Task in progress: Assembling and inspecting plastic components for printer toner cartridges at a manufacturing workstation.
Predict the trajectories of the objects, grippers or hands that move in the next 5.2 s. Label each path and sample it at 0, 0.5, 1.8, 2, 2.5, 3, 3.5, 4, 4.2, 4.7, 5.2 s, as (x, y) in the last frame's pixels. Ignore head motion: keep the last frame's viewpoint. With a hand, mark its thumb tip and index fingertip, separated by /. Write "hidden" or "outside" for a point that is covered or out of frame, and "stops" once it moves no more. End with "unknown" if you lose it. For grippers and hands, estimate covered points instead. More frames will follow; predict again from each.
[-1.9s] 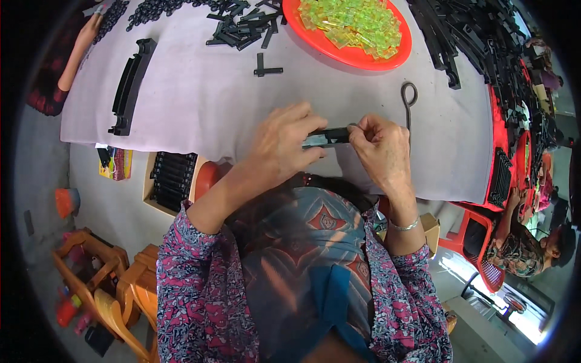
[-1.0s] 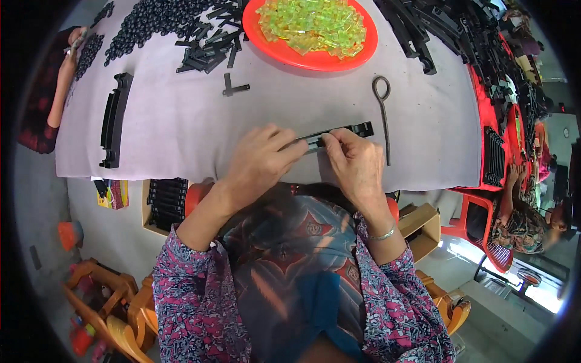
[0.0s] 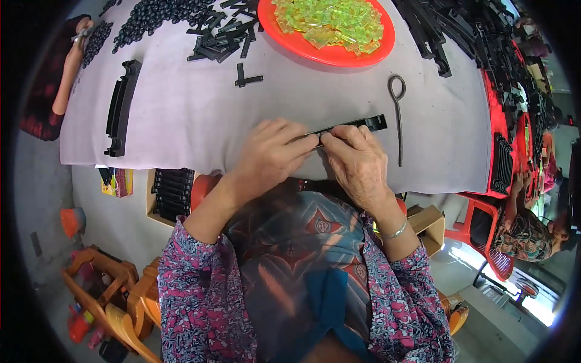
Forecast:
metal rod with loop handle: (399, 120) (399, 120) (399, 120) (399, 120) (399, 117) (404, 117) (416, 114) (389, 114) (388, 114) (378, 113) (392, 115)
left hand: (304, 153)/(312, 140) (302, 154)/(309, 141) (309, 149)/(317, 139) (314, 148)/(322, 139) (315, 148)/(329, 137) (315, 147)/(330, 136) (315, 149)/(331, 135) (316, 149)/(331, 133) (318, 149)/(332, 133) (318, 149)/(332, 133) (313, 149)/(328, 136)
right hand: (331, 150)/(327, 138) (330, 150)/(326, 139) (335, 152)/(328, 138) (341, 149)/(337, 136) (396, 115)/(400, 110) (401, 110)/(401, 114) (432, 90)/(425, 109) (406, 75)/(396, 111) (398, 75)/(393, 110) (368, 73)/(373, 107) (416, 79)/(399, 113)

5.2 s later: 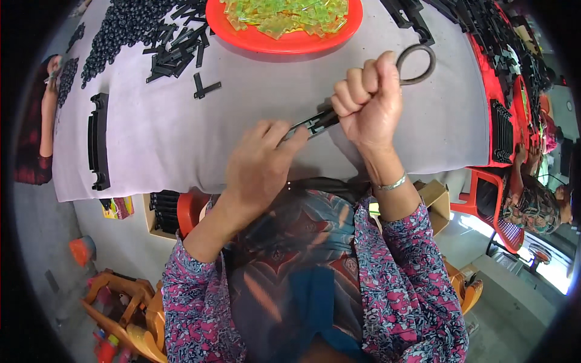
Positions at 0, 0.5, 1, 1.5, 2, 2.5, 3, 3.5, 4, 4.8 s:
metal rod with loop handle: (365, 99) (366, 101) (366, 99) (363, 96) (345, 95) (372, 93) (368, 94) (368, 95) (365, 94) (360, 93)
right hand: (389, 52)/(375, 94) (394, 58)/(377, 96) (395, 54)/(379, 95) (388, 48)/(375, 91) (364, 42)/(357, 91) (391, 44)/(384, 82) (392, 47)/(377, 91) (395, 49)/(377, 94) unknown

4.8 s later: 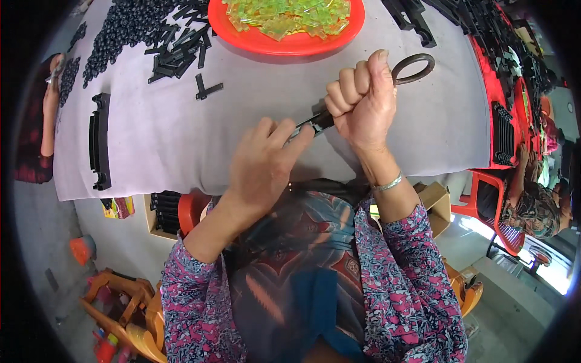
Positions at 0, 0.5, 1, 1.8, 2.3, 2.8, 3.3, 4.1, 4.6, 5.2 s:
long black plastic housing: (293, 134) (295, 134) (294, 133) (298, 131) (299, 131) (289, 136) (290, 126) (296, 150) stops
metal rod with loop handle: (361, 96) (365, 95) (362, 96) (356, 93) (384, 87) (360, 128) (334, 172) (384, 118) (368, 116) (370, 116)
left hand: (291, 149)/(305, 130) (290, 146)/(304, 129) (290, 146)/(306, 130) (290, 147)/(307, 129) (290, 146)/(301, 131) (271, 142)/(293, 120) (278, 136)/(277, 99) (285, 164)/(295, 139) (288, 165)/(302, 149) (289, 163)/(302, 150)
right hand: (385, 46)/(369, 94) (386, 47)/(373, 92) (384, 47)/(371, 92) (371, 42)/(361, 85) (410, 43)/(392, 79) (354, 119)/(341, 127) (316, 163)/(300, 174) (439, 82)/(396, 110) (412, 77)/(377, 109) (411, 76)/(377, 110)

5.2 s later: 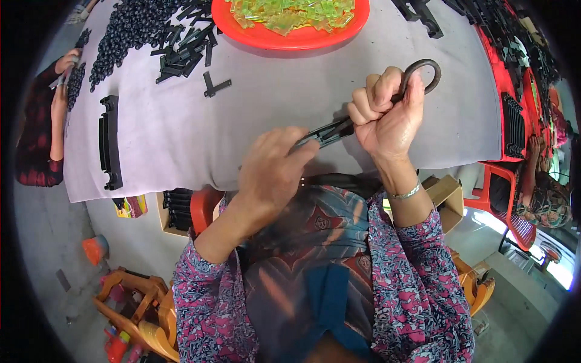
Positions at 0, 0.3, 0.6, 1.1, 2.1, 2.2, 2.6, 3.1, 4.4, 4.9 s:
long black plastic housing: (306, 143) (307, 142) (307, 142) (308, 140) (230, 123) (201, 118) (148, 122) (121, 135) (123, 140) (123, 140)
metal rod with loop handle: (379, 108) (377, 107) (377, 106) (385, 107) (388, 94) stops
long black plastic housing: hidden hidden hidden hidden hidden hidden hidden hidden (394, 9) (350, 35)
left hand: (300, 157)/(313, 143) (300, 157)/(312, 143) (298, 156)/(311, 143) (301, 152)/(312, 142) (238, 134)/(239, 117) (212, 128)/(209, 112) (159, 129)/(154, 115) (129, 141)/(120, 131) (178, 121)/(172, 109) (209, 118)/(187, 90)
right hand: (419, 67)/(386, 102) (412, 65)/(383, 99) (409, 63)/(379, 98) (409, 59)/(380, 90) (392, 55)/(390, 60) (389, 56)/(390, 63) (391, 61)/(399, 60) (386, 65)/(394, 61) (419, 28)/(417, 39) (389, 103)/(403, 90)

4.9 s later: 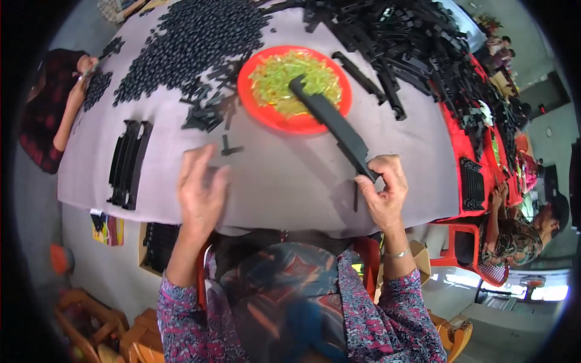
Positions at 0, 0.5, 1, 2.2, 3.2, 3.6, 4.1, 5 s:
long black plastic housing: (336, 125) (291, 178) (293, 191) (286, 192) (282, 195) (288, 193) stops
small translucent green plastic piece: hidden hidden hidden (317, 109) (290, 192) stops
left hand: (223, 171)/(213, 144) (266, 185)/(261, 144) (268, 194)/(268, 173) (287, 201)/(286, 182) (284, 205)/(281, 187) (290, 192)/(290, 182) stops
right hand: (358, 177)/(369, 167) (337, 210)/(328, 199) (331, 208)/(331, 194) (316, 114)/(317, 109) (301, 191)/(304, 186) stops

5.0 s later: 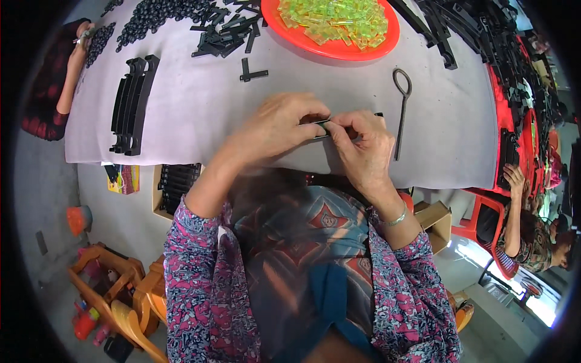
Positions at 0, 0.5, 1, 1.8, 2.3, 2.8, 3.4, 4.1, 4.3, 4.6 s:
metal rod with loop handle: (402, 113) (402, 113) (400, 112) (415, 124) (425, 123) (375, 96) (356, 112) (349, 117) (363, 108) (377, 110)
left hand: (318, 128)/(322, 116) (319, 130)/(326, 119) (314, 130)/(316, 117) (303, 145)/(307, 120) (306, 139)/(314, 117) (311, 140)/(316, 116) (308, 140)/(314, 118) (306, 137)/(313, 119) (307, 137)/(311, 115) (308, 138)/(310, 115)
right hand: (333, 125)/(337, 126) (331, 126)/(335, 124) (401, 105)/(407, 104) (420, 108)/(418, 120) (454, 97)/(429, 104) (403, 59)/(382, 101) (369, 85)/(359, 122) (365, 89)/(354, 122) (383, 79)/(367, 114) (393, 79)/(378, 114)

